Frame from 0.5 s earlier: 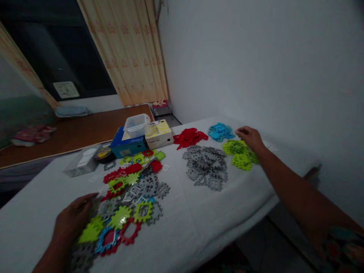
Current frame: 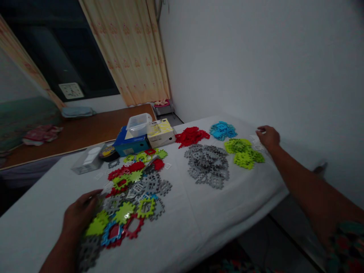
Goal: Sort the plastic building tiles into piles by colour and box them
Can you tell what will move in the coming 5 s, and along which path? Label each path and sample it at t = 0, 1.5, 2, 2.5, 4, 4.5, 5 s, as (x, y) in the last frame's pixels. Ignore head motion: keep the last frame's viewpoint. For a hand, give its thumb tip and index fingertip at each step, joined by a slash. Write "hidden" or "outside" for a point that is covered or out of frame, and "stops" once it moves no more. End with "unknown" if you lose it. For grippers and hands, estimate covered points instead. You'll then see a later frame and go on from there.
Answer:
small white window tile: (168, 165) (228, 138) (264, 140) (259, 139) hidden hidden hidden
lime green square frame tile: (146, 208) (146, 208) (146, 208) (146, 208) (172, 172) (254, 151) hidden
right hand: (255, 133)/(256, 130) (225, 139)/(222, 138) (261, 140)/(261, 138) (257, 139)/(256, 135) (174, 170)/(169, 168) (255, 146)/(256, 146) (210, 149)/(207, 147)

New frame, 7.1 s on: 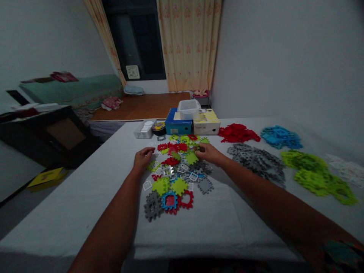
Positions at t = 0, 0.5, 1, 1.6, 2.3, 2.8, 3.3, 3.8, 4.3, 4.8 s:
lime green open frame tile: (193, 149) (216, 151) (339, 168) hidden hidden hidden hidden hidden hidden hidden
solid lime green square tile: (192, 158) (219, 175) (219, 175) (219, 175) (218, 172) (299, 157) hidden hidden hidden hidden
grey lattice tile: hidden hidden hidden hidden hidden hidden hidden (195, 164) (199, 161) (237, 149)
right hand: (195, 153)/(194, 153) (220, 158)/(217, 156) (351, 170)/(347, 167) (344, 162)/(335, 158) (225, 180)/(217, 175) (308, 160)/(298, 154) (328, 160)/(322, 156) (200, 172)/(195, 162) (200, 166)/(200, 161) (239, 145)/(239, 145)

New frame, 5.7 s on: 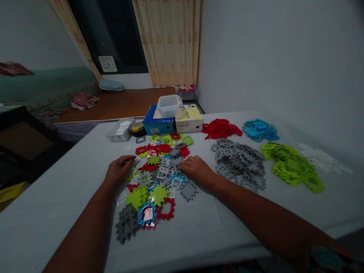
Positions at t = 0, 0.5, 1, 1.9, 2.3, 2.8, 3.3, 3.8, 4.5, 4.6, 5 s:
grey toothed frame tile: (177, 165) (178, 165) (211, 148) hidden hidden hidden hidden hidden hidden hidden hidden
small grey toothed tile: (189, 170) (189, 170) (189, 170) (188, 170) (195, 159) (224, 143) hidden hidden hidden hidden hidden
solid grey square tile: (189, 191) (189, 191) (189, 191) (189, 191) (189, 191) (189, 191) (188, 191) (187, 181) (233, 144) (231, 145) hidden
right hand: (183, 172)/(180, 169) (182, 171)/(180, 166) (211, 144)/(211, 143) (191, 177)/(185, 166) (195, 159)/(193, 155) (224, 139)/(224, 140) (194, 199)/(187, 182) (192, 186)/(185, 174) (233, 142)/(229, 142) (231, 140)/(228, 141) (182, 171)/(173, 165)

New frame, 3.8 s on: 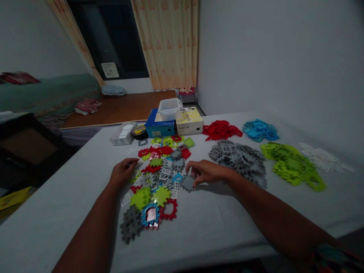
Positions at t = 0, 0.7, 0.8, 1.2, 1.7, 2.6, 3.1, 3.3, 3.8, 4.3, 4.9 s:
solid grey square tile: (189, 182) (233, 144) (231, 146) hidden hidden hidden hidden hidden hidden hidden hidden
grey gear-edged tile: hidden hidden (178, 165) (177, 166) (182, 166) (227, 149) hidden hidden hidden hidden hidden
grey gear-edged tile: hidden hidden hidden hidden hidden hidden hidden (174, 166) (182, 165) (238, 141) hidden
left hand: (138, 164)/(138, 162) (138, 163)/(139, 162) (138, 163)/(139, 162) (138, 163)/(139, 162) (138, 163)/(139, 162) (138, 163)/(138, 162) (139, 163)/(139, 162) (139, 163)/(139, 162) (137, 164)/(139, 162) (138, 163)/(138, 162) (150, 169)/(154, 166)
right hand: (194, 187)/(187, 175) (233, 143)/(229, 143) (230, 141)/(228, 141) (183, 172)/(175, 167) (187, 175)/(184, 169) (227, 146)/(229, 148) (196, 157)/(192, 155) (181, 175)/(174, 169) (187, 169)/(188, 169) (236, 137)/(242, 142) (192, 163)/(188, 159)

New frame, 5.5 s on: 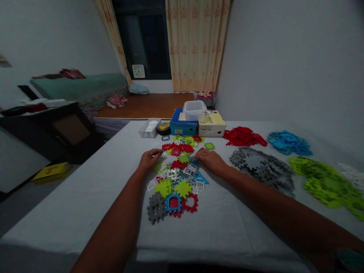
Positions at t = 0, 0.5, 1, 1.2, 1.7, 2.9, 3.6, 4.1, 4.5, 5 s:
solid grey polygon tile: (194, 160) (206, 161) (262, 151) (259, 153) hidden hidden hidden hidden hidden hidden
grey gear-edged tile: hidden hidden (203, 162) (203, 162) (199, 165) (272, 153) hidden hidden hidden hidden
grey ring tile: hidden hidden (201, 167) (201, 167) (201, 167) (201, 167) (202, 168) (210, 159) (269, 148) (266, 152)
right hand: (199, 160)/(194, 159) (210, 163)/(207, 161) (265, 146)/(262, 149) (263, 149)/(261, 152) (205, 172)/(199, 162) (276, 146)/(269, 147) (209, 172)/(203, 165) (218, 159)/(213, 155) (277, 142)/(273, 145) (270, 148)/(266, 151)

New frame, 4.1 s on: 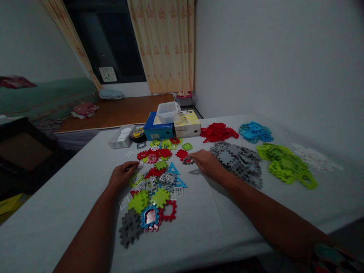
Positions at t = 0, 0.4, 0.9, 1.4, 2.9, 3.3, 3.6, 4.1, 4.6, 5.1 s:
grey ring tile: (188, 161) (240, 141) (238, 144) hidden hidden hidden hidden hidden hidden hidden
grey square frame tile: hidden hidden hidden hidden (168, 183) (168, 183) (174, 181) (183, 173) (184, 169) (230, 144)
right hand: (194, 160)/(189, 157) (244, 135)/(242, 138) (240, 141)/(238, 144) (243, 139)/(241, 144) (189, 171)/(181, 167) (180, 188)/(175, 184) (183, 183)/(184, 179) (192, 165)/(187, 161) (186, 173)/(183, 163) (233, 145)/(234, 146)

